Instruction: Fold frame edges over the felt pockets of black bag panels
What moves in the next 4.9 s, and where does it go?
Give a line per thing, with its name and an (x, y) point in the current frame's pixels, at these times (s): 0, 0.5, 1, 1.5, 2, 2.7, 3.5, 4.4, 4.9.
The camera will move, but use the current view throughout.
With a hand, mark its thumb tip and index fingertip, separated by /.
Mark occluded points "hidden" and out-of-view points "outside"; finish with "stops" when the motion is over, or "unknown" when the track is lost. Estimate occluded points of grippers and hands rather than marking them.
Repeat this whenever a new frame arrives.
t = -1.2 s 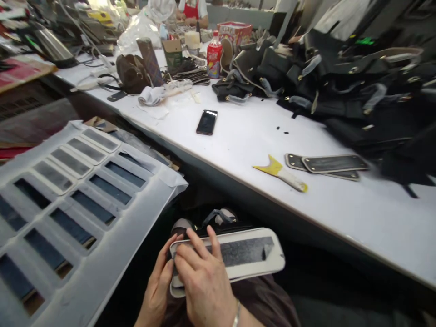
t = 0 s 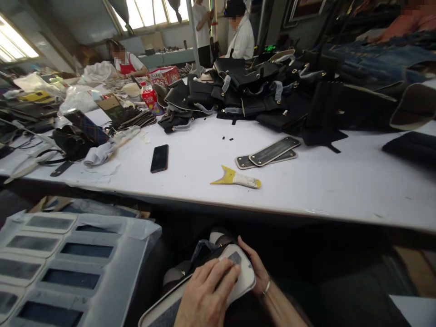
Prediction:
black bag with cream-edged gray felt panel: (196, 291) (197, 290) (195, 290) (192, 297) (187, 301) (185, 312) (202, 306) (198, 299) (187, 297)
left hand: (229, 286)/(240, 267) (225, 282)/(239, 264) (226, 284)/(244, 264) (226, 291)/(240, 274) (226, 300)/(236, 279) (226, 299)/(236, 279) (232, 249)/(241, 250) (227, 248)/(242, 250) (220, 292)/(232, 275)
right hand: (236, 236)/(222, 255) (236, 232)/(221, 245) (238, 233)/(228, 246) (258, 259)/(256, 250) (247, 320)/(244, 321) (250, 315)/(254, 320) (250, 263)/(249, 274) (244, 261)/(239, 254) (241, 267)/(242, 263)

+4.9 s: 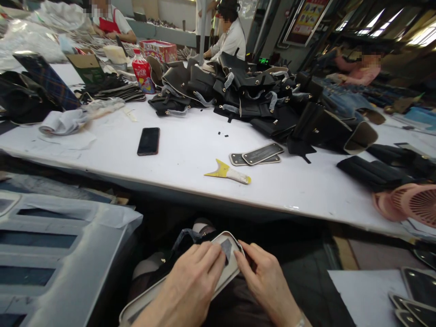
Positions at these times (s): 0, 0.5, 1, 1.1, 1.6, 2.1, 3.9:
black bag with cream-edged gray felt panel: (183, 282) (181, 276) (182, 281) (183, 280) (176, 284) (185, 292) (191, 283)
left hand: (218, 274)/(228, 258) (215, 277)/(229, 262) (218, 275)/(233, 268) (218, 276)/(233, 270) (213, 286)/(232, 273) (110, 314)/(121, 287) (202, 265)/(214, 238)
right hand: (236, 251)/(233, 249) (237, 246)/(231, 254) (237, 236)/(228, 242) (236, 237)/(223, 236) (227, 239)/(220, 234) (228, 241)/(223, 228) unknown

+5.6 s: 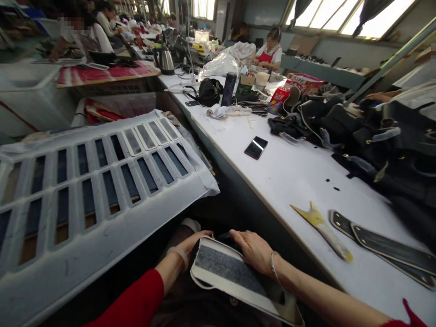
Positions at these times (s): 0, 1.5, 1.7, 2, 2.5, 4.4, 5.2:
black bag with cream-edged gray felt panel: (237, 273) (235, 273) (240, 270) (243, 274) (247, 276) (249, 276) (238, 273)
right hand: (232, 233)/(230, 245) (212, 239)/(203, 229) (232, 247)/(221, 234) (247, 256)/(236, 241) (256, 306)/(248, 279) unknown

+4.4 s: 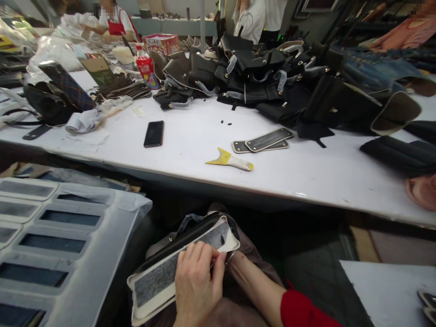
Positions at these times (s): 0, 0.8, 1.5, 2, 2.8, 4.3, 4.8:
black bag with cream-edged gray felt panel: (183, 265) (180, 268) (181, 266) (178, 264) (178, 267) (191, 261) (195, 253)
left hand: (219, 254)/(218, 264) (218, 252)/(219, 263) (196, 278)/(201, 283) (170, 302)/(174, 297) (145, 311)/(134, 299) (244, 232)/(249, 217) (254, 227)/(243, 248)

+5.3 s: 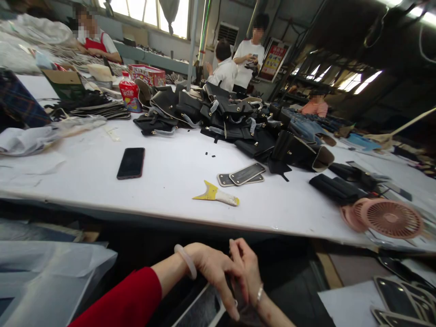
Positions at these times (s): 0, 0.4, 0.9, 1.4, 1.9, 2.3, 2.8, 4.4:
black bag with cream-edged gray felt panel: (203, 309) outside outside outside (193, 321) (190, 319) outside outside
yellow scraper with taped handle: (217, 194) (218, 193) outside outside outside outside outside (204, 252)
left hand: outside/(244, 307) (228, 308)/(240, 300) (231, 308)/(244, 288) (234, 305)/(246, 276) (229, 298)/(246, 269) (228, 293)/(248, 263) (224, 268)/(231, 250) (217, 272)/(220, 281)

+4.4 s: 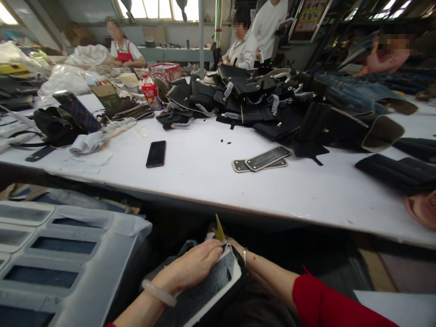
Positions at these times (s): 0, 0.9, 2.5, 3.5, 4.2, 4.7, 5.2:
black bag with cream-edged gray felt panel: (204, 286) (205, 288) (222, 278) (196, 301) (170, 318) (175, 312) (169, 315)
yellow scraper with taped handle: (221, 232) (244, 237) (242, 260) (232, 243) (203, 253) (139, 292) (132, 292)
left hand: (224, 246)/(229, 255) (221, 245)/(212, 222) (230, 259)/(239, 253) (213, 254)/(217, 247) outside/(142, 304) outside/(115, 312) outside/(124, 313)
right hand: (214, 241)/(219, 248) (226, 230)/(240, 231) (224, 250)/(238, 253) (223, 232)/(217, 231) (186, 265)/(202, 255) (110, 317)/(135, 295) outside/(129, 301)

